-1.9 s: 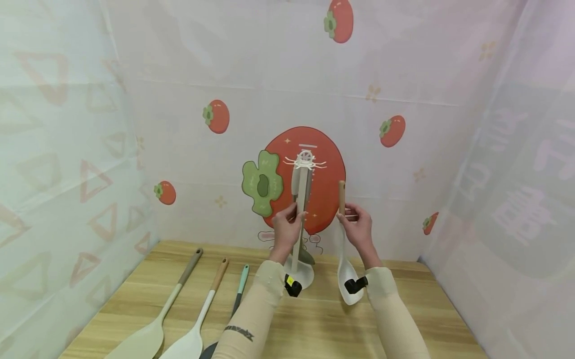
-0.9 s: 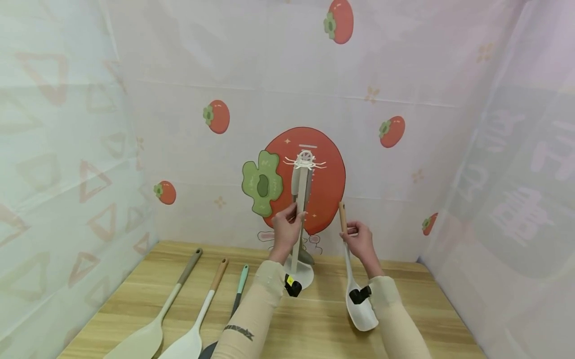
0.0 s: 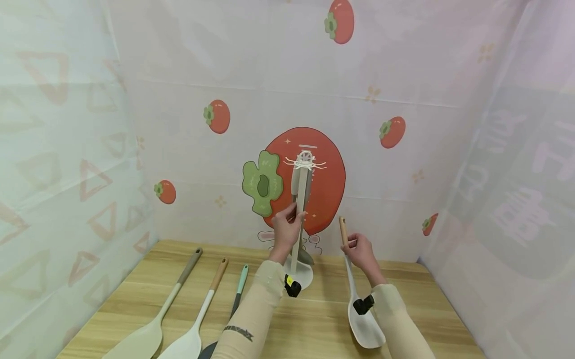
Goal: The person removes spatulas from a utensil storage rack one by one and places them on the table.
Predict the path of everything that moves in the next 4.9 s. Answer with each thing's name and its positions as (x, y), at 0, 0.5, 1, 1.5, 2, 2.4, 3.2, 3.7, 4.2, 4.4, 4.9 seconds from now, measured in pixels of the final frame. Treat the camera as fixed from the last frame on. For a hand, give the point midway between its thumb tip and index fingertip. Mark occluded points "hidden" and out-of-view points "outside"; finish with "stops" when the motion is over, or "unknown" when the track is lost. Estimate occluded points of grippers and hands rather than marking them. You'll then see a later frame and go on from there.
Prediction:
white spatula with wooden handle: (352, 286) (353, 294) (351, 299) (355, 303) (354, 306) stops
right hand: (342, 246) (342, 253) (342, 259) (343, 264) (344, 270) (343, 274) (339, 283) (340, 283) (340, 281) (341, 279) (338, 249)

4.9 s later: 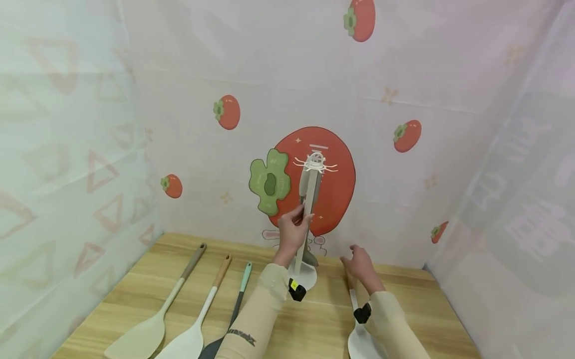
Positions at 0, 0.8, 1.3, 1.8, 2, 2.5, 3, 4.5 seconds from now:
stainless steel spatula: (310, 223) (310, 223) (310, 223) (311, 222) (312, 223) (315, 224) (318, 225) (325, 224)
right hand: (343, 252) (323, 205) (317, 195) (312, 190) (312, 190) (315, 193) (317, 195) (325, 191)

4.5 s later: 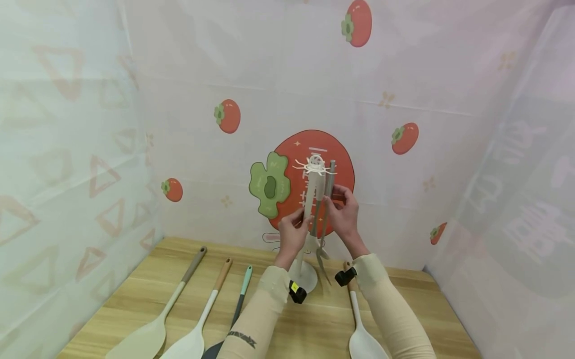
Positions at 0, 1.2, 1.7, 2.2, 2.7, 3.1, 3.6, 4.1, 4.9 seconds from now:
stainless steel spatula: (324, 225) (331, 228) (333, 231) (339, 235) (344, 239) (352, 243) (368, 253) (383, 265) (391, 281)
right hand: (324, 192) (332, 193) (334, 195) (340, 200) (345, 202) (351, 203) (365, 208) (375, 216) (381, 231)

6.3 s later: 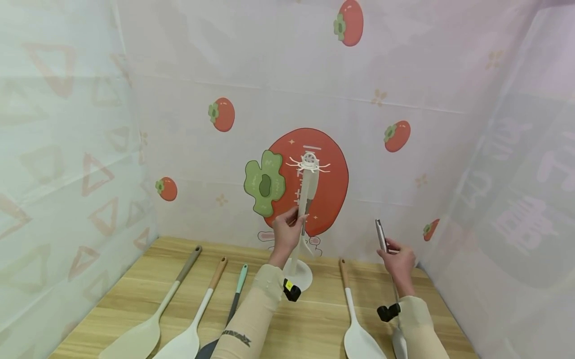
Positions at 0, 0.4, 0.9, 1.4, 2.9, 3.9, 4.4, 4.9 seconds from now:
stainless steel spatula: (395, 294) (395, 298) (394, 300) (395, 302) (391, 307) stops
right hand: (380, 245) (379, 250) (377, 259) (376, 267) (372, 280) (373, 283) (373, 266) (367, 241)

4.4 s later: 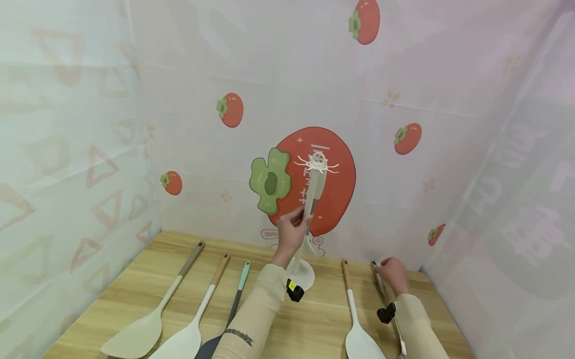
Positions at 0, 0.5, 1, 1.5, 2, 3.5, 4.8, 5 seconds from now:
white-handled spatula with metal shaft: (314, 205) (314, 205) (314, 205) (314, 205) (314, 205) (322, 210) (339, 212) (343, 216)
right hand: (377, 270) (372, 244) (337, 203) (320, 189) (315, 187) (324, 186) (342, 189) (347, 192)

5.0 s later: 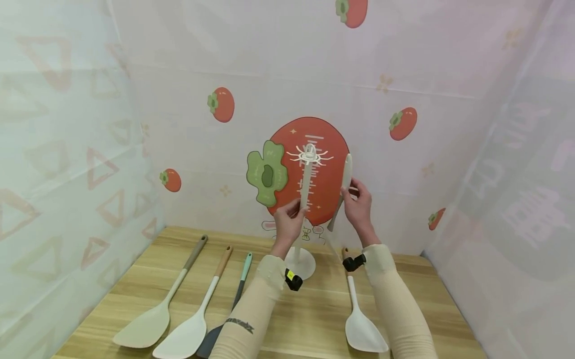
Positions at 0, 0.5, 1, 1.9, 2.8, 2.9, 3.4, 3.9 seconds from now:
white-handled spatula with metal shaft: (339, 206) (349, 212) (361, 217) (390, 228) (413, 239) (414, 241) (425, 254) (437, 270)
right hand: (341, 183) (352, 188) (363, 192) (398, 201) (417, 207) (419, 209) (427, 218) (434, 230)

